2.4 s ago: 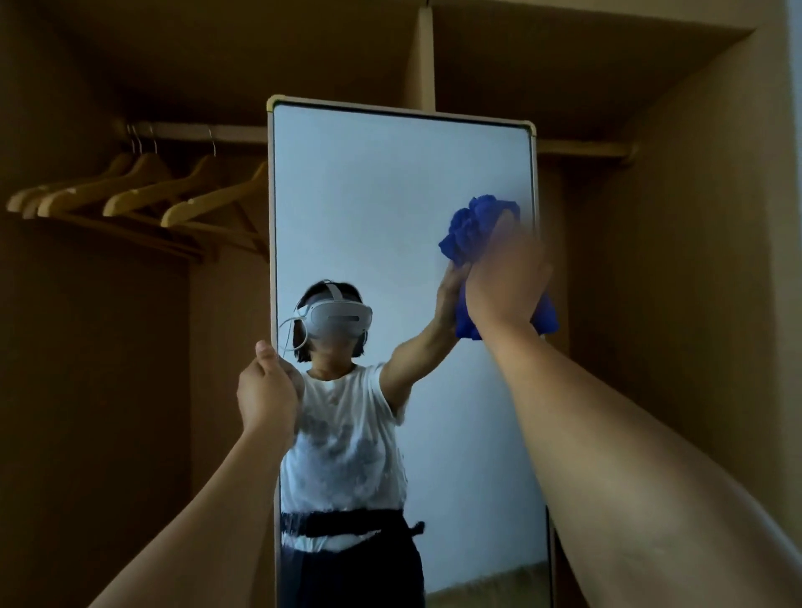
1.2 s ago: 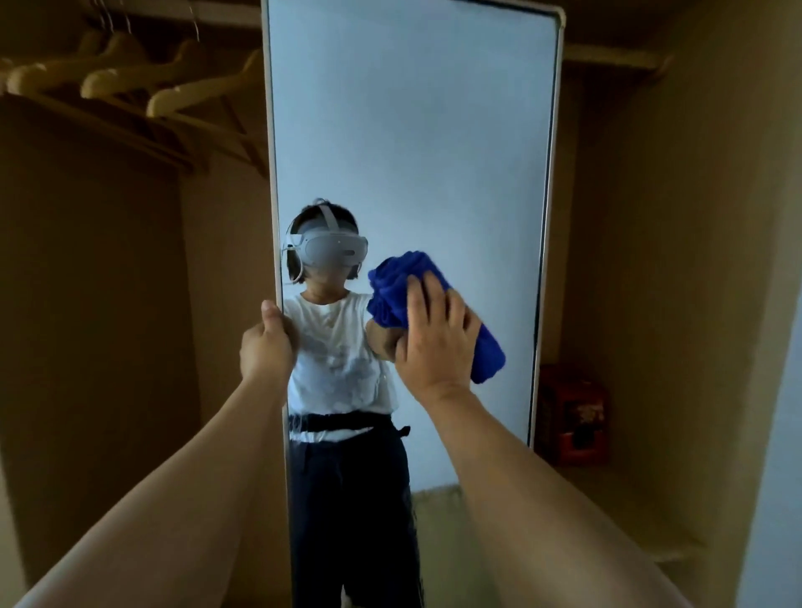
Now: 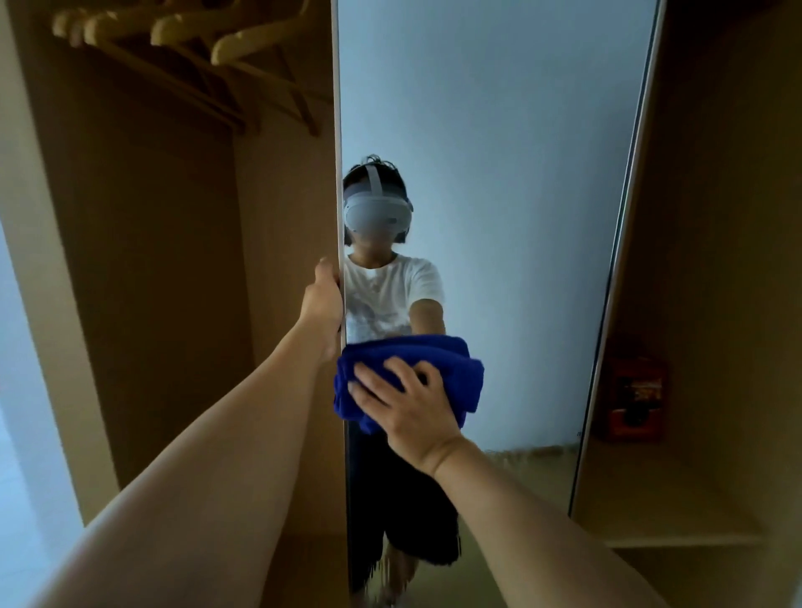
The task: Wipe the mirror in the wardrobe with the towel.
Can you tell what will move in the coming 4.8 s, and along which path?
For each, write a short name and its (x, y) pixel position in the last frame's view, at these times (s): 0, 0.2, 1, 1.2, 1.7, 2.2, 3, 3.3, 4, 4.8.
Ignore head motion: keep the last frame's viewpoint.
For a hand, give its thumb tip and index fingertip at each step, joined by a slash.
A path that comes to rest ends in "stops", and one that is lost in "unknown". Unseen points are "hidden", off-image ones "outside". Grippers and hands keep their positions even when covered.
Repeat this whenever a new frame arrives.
blue towel: (410, 384) (409, 409) (411, 384) (416, 412) (481, 279) (478, 387) (576, 324) (581, 313) (506, 338) (423, 417)
left hand: (324, 259)/(351, 282) (321, 258)/(335, 281) (327, 260)/(353, 290) (326, 258)/(352, 290) (327, 258)/(338, 277) (324, 252)/(351, 288) (326, 256)/(351, 288) (326, 255)/(351, 285) (330, 256)/(350, 282) (331, 305)/(346, 333)
right hand: (383, 406)/(356, 383) (377, 438)/(357, 421) (381, 397)/(357, 381) (387, 439)/(366, 423) (457, 299)/(432, 264) (464, 405)/(433, 385) (548, 343)/(570, 293) (550, 332)/(569, 282) (480, 360)/(475, 321) (402, 440)/(375, 407)

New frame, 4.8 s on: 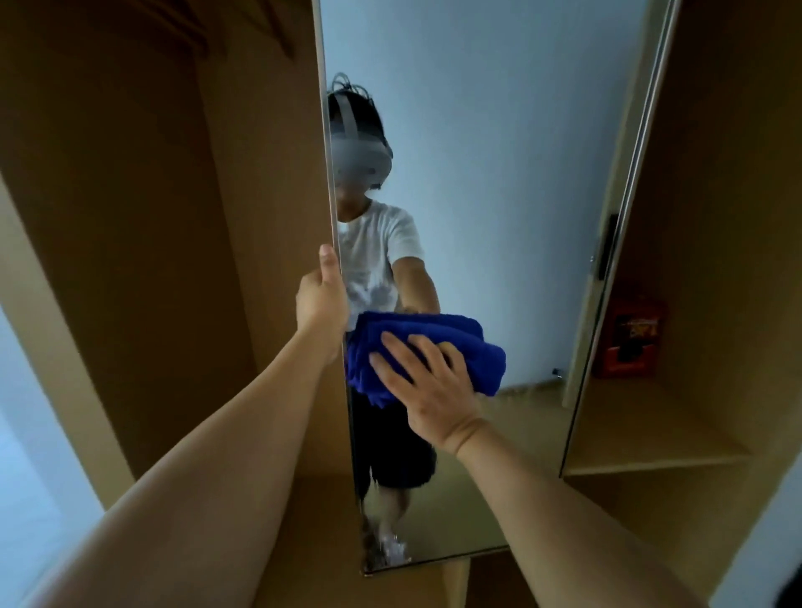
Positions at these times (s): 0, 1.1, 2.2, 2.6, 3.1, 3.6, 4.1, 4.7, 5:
blue towel: (426, 359) (427, 435) (440, 459) (418, 406) (408, 488) (407, 540) (428, 560) (418, 569) (481, 548)
left hand: (323, 244)/(341, 276) (326, 314)/(343, 321) (330, 372)/(354, 384) (325, 371)/(352, 388) (333, 373)/(363, 386) (334, 374)/(355, 386) (334, 373)/(355, 390) stops
right hand: (405, 382)/(376, 350) (409, 449)/(387, 431) (423, 472)/(400, 454) (393, 417)/(374, 398) (389, 504)/(367, 486) (395, 569)/(372, 549) (421, 595)/(400, 576) (411, 599)/(388, 576) (483, 579)/(453, 559)

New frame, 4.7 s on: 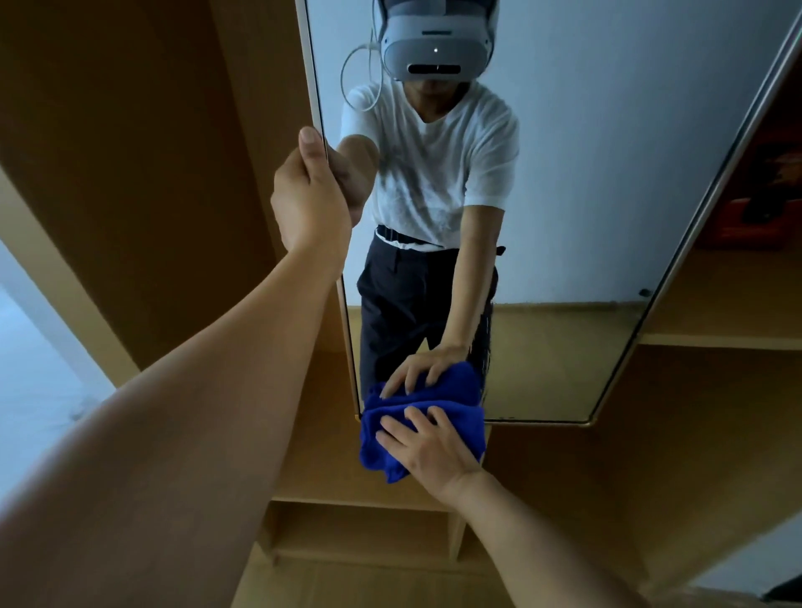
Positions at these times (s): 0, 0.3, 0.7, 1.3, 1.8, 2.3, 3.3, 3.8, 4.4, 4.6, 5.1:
blue towel: (422, 430) (503, 417) (514, 261) (492, 385) (523, 432) (570, 367) (618, 232) (708, 132) (611, 329) (589, 374) (564, 433)
right hand: (411, 459)/(385, 431) (501, 450)/(466, 424) (487, 266)/(456, 243) (478, 401)/(446, 383) (521, 467)/(485, 437) (553, 383)/(522, 359) (584, 272)/(643, 198) (676, 150)/(755, 99) (581, 358)/(635, 332) (563, 410)/(611, 386) (556, 446)/(593, 437)

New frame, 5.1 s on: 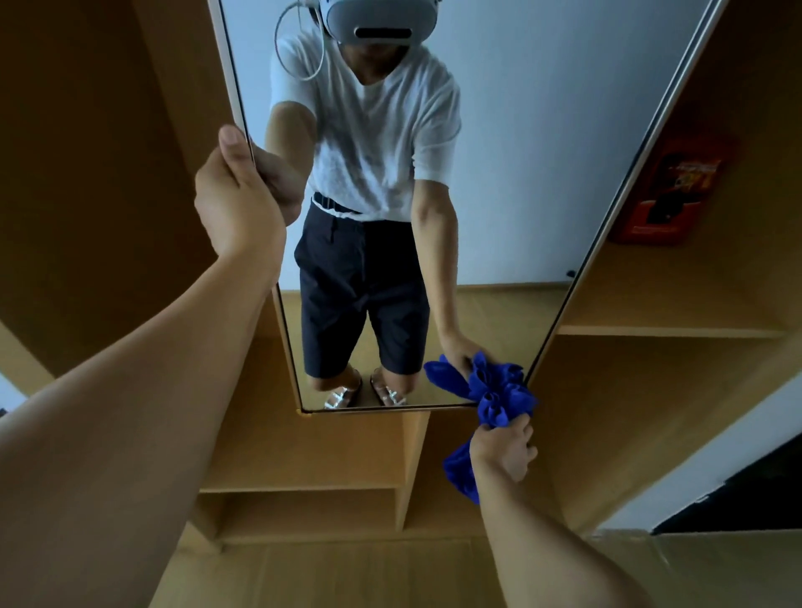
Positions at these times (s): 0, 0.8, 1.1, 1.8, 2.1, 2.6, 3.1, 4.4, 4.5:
blue towel: (494, 414) (365, 425) (285, 448) (262, 282) (253, 168) outside outside hidden hidden
left hand: (217, 125)/(259, 169) (220, 121)/(262, 167) (223, 118)/(268, 166) (232, 118)/(262, 146) (188, 51)/(286, 144) outside outside outside outside
right hand: (486, 426)/(518, 416) (360, 428)/(390, 417) (283, 428)/(302, 414) (253, 280)/(279, 260) (244, 172)/(266, 145) outside unknown

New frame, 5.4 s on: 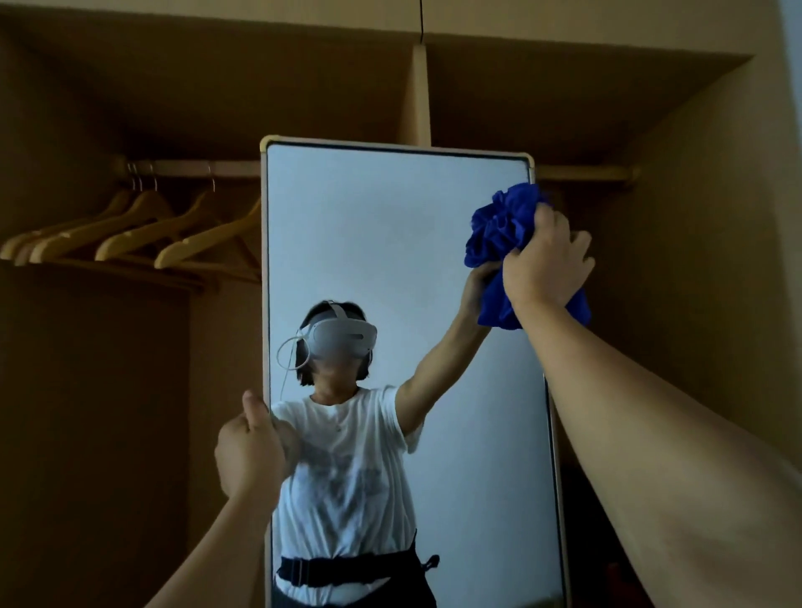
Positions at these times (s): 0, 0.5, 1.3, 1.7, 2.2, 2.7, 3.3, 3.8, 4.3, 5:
blue towel: (523, 251) (420, 312) (406, 202) (316, 251) (357, 437) (411, 326) (431, 488) (422, 427) (342, 529) (435, 451)
left hand: (242, 391)/(272, 427) (241, 397)/(274, 429) (256, 386)/(273, 434) (256, 385)/(280, 423) (245, 419)/(272, 427) (253, 423)/(277, 431) (251, 432)/(286, 445) (257, 473)/(278, 481) (229, 479)/(264, 499) (257, 481)/(276, 496)
right hand: (516, 246)/(535, 211) (402, 325)/(402, 271) (393, 185)/(397, 147) (290, 267)/(275, 218) (321, 463)/(306, 424) (391, 345)/(368, 299) (401, 511)/(383, 472) (403, 433)/(373, 404) (318, 551)/(290, 526) (415, 461)/(387, 435)

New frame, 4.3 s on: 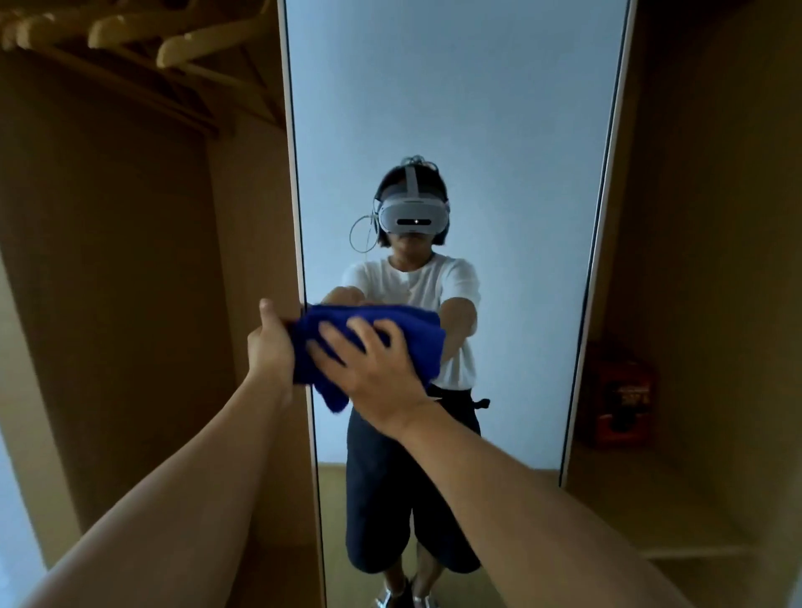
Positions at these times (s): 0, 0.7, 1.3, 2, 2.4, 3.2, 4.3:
blue towel: (368, 349) (462, 285) (544, 323) (494, 373) (458, 394) (416, 443) outside
left hand: (262, 299)/(297, 320) (289, 303)/(307, 319) (286, 311)/(304, 331) (294, 365)/(313, 375) (295, 385)/(314, 409) (300, 430)/(317, 443) (302, 427)/(321, 451)
right hand: (346, 363)/(321, 342) (441, 292)/(415, 267) (525, 338)/(535, 290) (474, 380)/(468, 342) (439, 399)/(421, 372) (388, 446)/(372, 423) outside

